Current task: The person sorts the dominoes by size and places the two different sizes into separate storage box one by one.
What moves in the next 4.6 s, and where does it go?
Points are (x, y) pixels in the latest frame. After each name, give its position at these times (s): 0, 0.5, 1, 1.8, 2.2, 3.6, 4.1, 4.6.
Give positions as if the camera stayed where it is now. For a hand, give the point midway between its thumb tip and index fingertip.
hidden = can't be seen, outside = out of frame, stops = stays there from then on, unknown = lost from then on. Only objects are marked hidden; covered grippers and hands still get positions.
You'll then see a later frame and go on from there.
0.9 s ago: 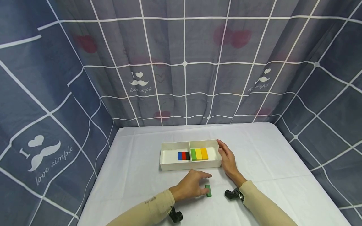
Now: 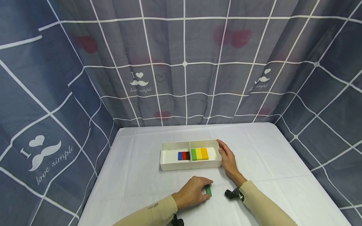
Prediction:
small dark green domino: (208, 190) (208, 189) (208, 187) (204, 170) (196, 160) (177, 150) (175, 153) (175, 155)
left hand: (211, 192) (210, 191) (210, 187) (206, 171) (198, 162) (178, 151) (176, 154) (176, 156)

